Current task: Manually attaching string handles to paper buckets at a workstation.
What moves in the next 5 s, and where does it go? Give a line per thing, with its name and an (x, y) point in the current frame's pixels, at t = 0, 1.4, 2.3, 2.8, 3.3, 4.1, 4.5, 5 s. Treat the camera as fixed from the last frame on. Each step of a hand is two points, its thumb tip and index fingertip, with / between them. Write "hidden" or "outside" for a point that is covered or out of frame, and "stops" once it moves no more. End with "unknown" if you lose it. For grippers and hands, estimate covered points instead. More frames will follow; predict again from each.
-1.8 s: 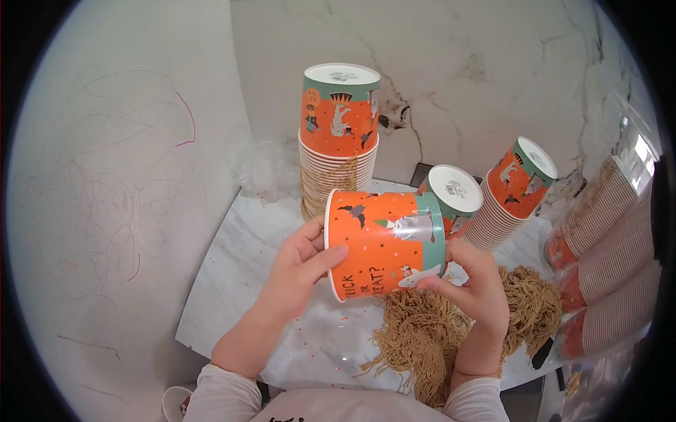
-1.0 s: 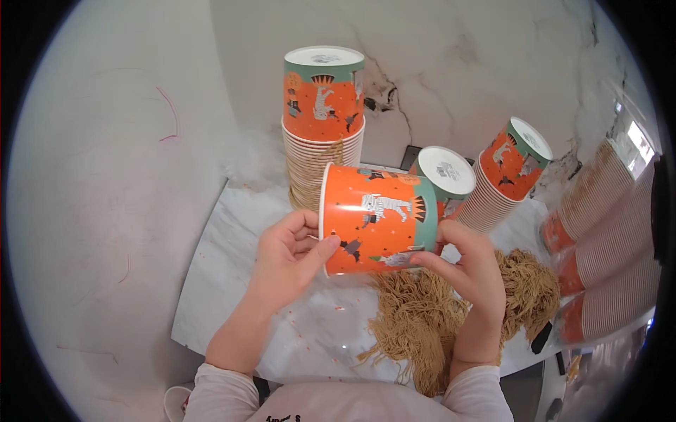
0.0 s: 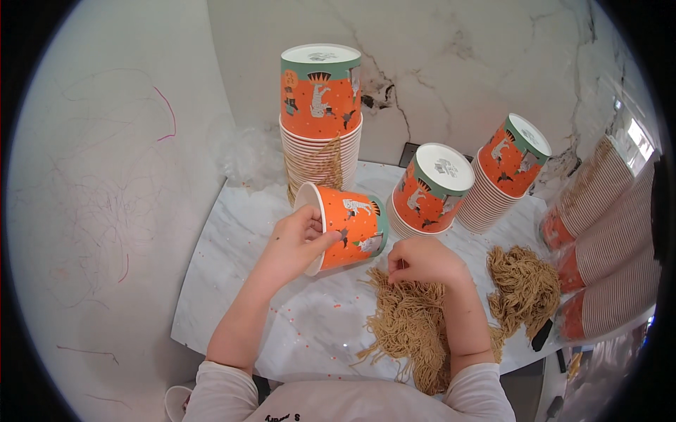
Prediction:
piece of tan string: hidden (326, 237) (365, 282) (374, 272) (377, 274) (372, 271) (382, 265) (385, 254)
left hand: (333, 235)/(329, 224) (263, 199)/(269, 194) (362, 285)/(362, 280) (362, 283)/(363, 273) (367, 279)/(363, 273) (365, 275)/(359, 277) (339, 247)/(339, 241) (338, 235)/(338, 204)
right hand: (396, 283)/(399, 274) (387, 295)/(383, 286) (357, 299)/(355, 242) (383, 276)/(385, 265) (384, 275)/(385, 267) (380, 276)/(378, 269) (388, 267)/(386, 262) (395, 257)/(391, 252)

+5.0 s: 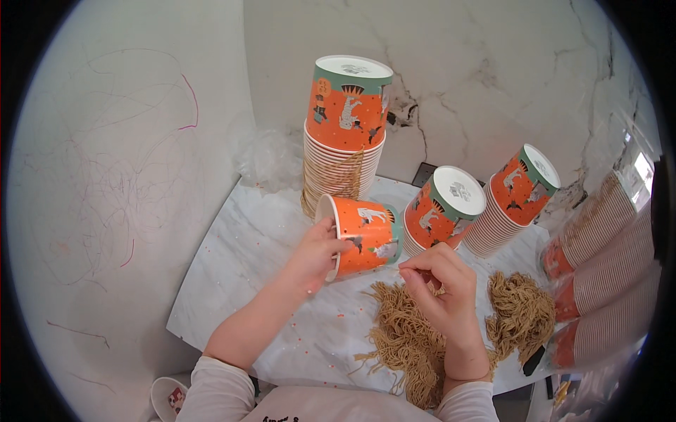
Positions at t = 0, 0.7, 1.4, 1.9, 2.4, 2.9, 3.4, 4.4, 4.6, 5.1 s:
orange Halloween paper bucket: (360, 235) (381, 238) (375, 241) (374, 261) (370, 266) (368, 266) (371, 279) (396, 349) (381, 349) (384, 345)
piece of tan string: (399, 269) (397, 271) (395, 272) (399, 273) (395, 274) (393, 272) (395, 269) (391, 297) (382, 297) (350, 286)
left hand: (351, 246)/(353, 215) (386, 298)/(391, 243) (392, 300)/(394, 248) (384, 275)/(399, 264) (384, 274)/(390, 262) (381, 273)/(386, 266) (376, 263)/(374, 257) (388, 290)/(386, 283) (383, 296)/(371, 292) (324, 258)/(310, 251)
right hand: (408, 272)/(405, 268) (407, 275)/(409, 269) (404, 278)/(406, 269) (405, 282)/(407, 271) (402, 284)/(405, 274) (400, 283)/(404, 270) (411, 280)/(411, 267) (398, 303)/(395, 293) (393, 310)/(389, 301) (389, 299)/(382, 294)

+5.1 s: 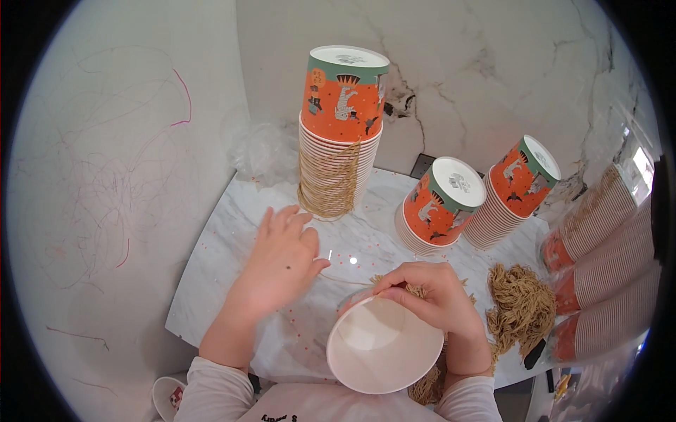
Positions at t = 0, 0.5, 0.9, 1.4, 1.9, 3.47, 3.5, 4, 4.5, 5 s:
orange Halloween paper bucket: (384, 341) (380, 335) (379, 338) (381, 341) (377, 347) (373, 312) (373, 312) (371, 312) (364, 313) (358, 326)
piece of tan string: (349, 281) (370, 279) (363, 283) (371, 290) (366, 291) (384, 293) (384, 293) (383, 292) (380, 291) (380, 299)
left hand: (322, 253)/(307, 246) (365, 283)/(359, 284) (348, 279)/(340, 278) (357, 301)/(352, 296) (363, 299)/(361, 289) (376, 293)/(379, 294) (377, 292)/(379, 293) (377, 283)/(377, 289) (376, 285)/(379, 285) (377, 296)/(381, 293)
right hand: (388, 294)/(382, 289) (388, 288)/(383, 282) (389, 288)/(385, 282) (397, 283)/(389, 277) (394, 291)/(389, 285) (391, 311)/(399, 296) (390, 312)/(400, 296) (381, 316)/(393, 295) (388, 300)/(393, 290) (386, 313)/(393, 302)

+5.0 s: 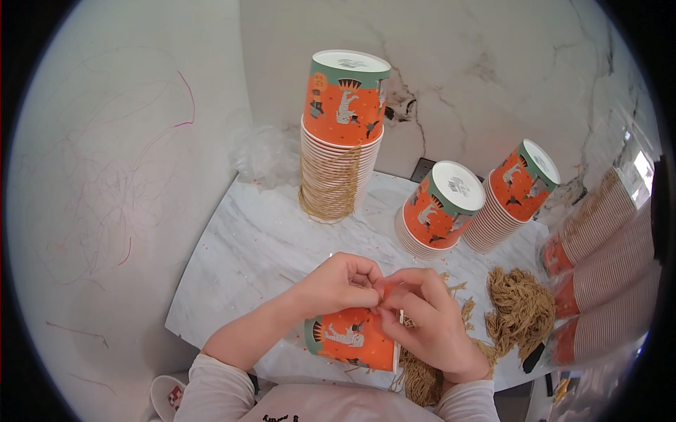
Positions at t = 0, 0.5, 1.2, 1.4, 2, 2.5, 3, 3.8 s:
orange Halloween paper bucket: (356, 327) (354, 327) (372, 309) (381, 305) (382, 334) (378, 319) (371, 308) (376, 303)
piece of tan string: (378, 301) (366, 298) (395, 297) (396, 296) (399, 294) (390, 282) (386, 277) (371, 277)
left hand: (376, 298)/(380, 294) (367, 312)/(375, 307) (380, 292)/(385, 286) (382, 290)/(381, 278) (393, 293)/(387, 284) (386, 280)/(381, 273) (382, 275)/(373, 269) (386, 280)/(383, 277)
right hand: (384, 314)/(391, 304) (382, 327)/(382, 313) (396, 315)/(402, 302) (402, 307)/(408, 297) (404, 295)/(409, 287) (397, 290)/(403, 278) (393, 286)/(398, 275) (395, 282)/(397, 277)

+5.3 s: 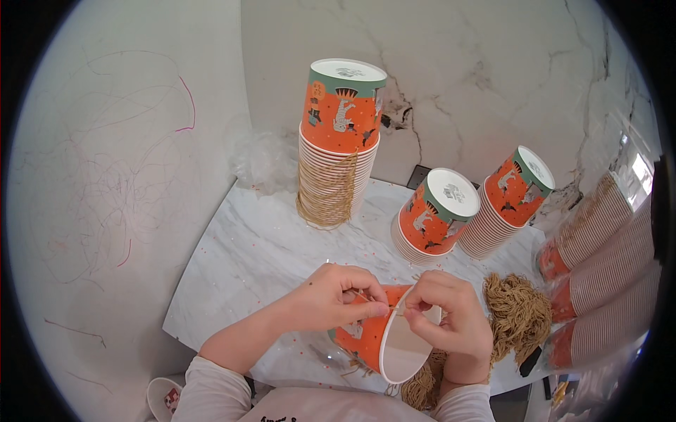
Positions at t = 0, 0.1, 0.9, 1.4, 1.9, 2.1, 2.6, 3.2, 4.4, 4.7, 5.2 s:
orange Halloween paper bucket: (384, 333) (384, 332) (383, 339) (380, 336) (380, 343) (377, 341) (356, 336) (343, 350) (351, 349) (352, 348) (346, 316)
piece of tan string: (380, 304) (381, 304) (374, 309) (379, 301) (376, 301) (375, 300) (347, 269) (349, 279) (367, 288) (368, 286) (330, 254)
left hand: (382, 310)/(378, 309) (381, 309)/(378, 308) (388, 322)/(387, 317) (365, 298)/(365, 293) (373, 297)/(375, 293) (372, 295)/(373, 292) (334, 239)/(322, 217) (334, 232)/(322, 225) (370, 263)/(365, 249) (360, 279)/(358, 268) (274, 260)/(273, 258)
right hand: (411, 316)/(415, 309) (412, 318)/(413, 311) (390, 330)/(403, 304) (391, 310)/(396, 301) (379, 310)/(382, 299) (381, 308)/(382, 301) (375, 319)/(380, 315) (363, 316)/(356, 318) (371, 287)/(357, 291) (375, 283)/(362, 292) (394, 244)/(368, 251)

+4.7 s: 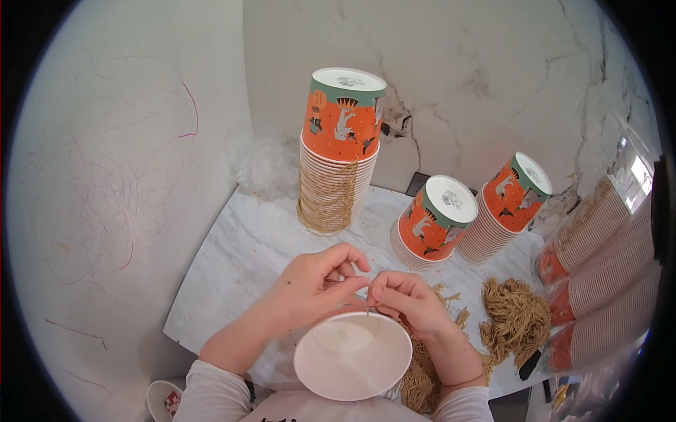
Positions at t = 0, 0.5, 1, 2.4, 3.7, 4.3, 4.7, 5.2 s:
orange Halloween paper bucket: (353, 350) (347, 320) (375, 286) (367, 292) (364, 287) (355, 338) (345, 328) (329, 299)
piece of tan string: (368, 290) (331, 259) (367, 248) (480, 264) hidden (419, 257) (427, 255) (427, 246)
left hand: (360, 283)/(358, 273) (276, 265)/(275, 263) (301, 268)/(299, 266) (318, 321)/(327, 324) (305, 318)/(325, 317) (277, 353)/(301, 364) (288, 357)/(309, 352) (301, 321)/(314, 312)
right hand: (374, 288)/(362, 296) (393, 249)/(368, 257) (420, 242)/(418, 221) (588, 256)/(586, 247) (399, 262)/(404, 226) (435, 228)/(429, 226) (481, 224)/(474, 214) (533, 225)/(532, 214)

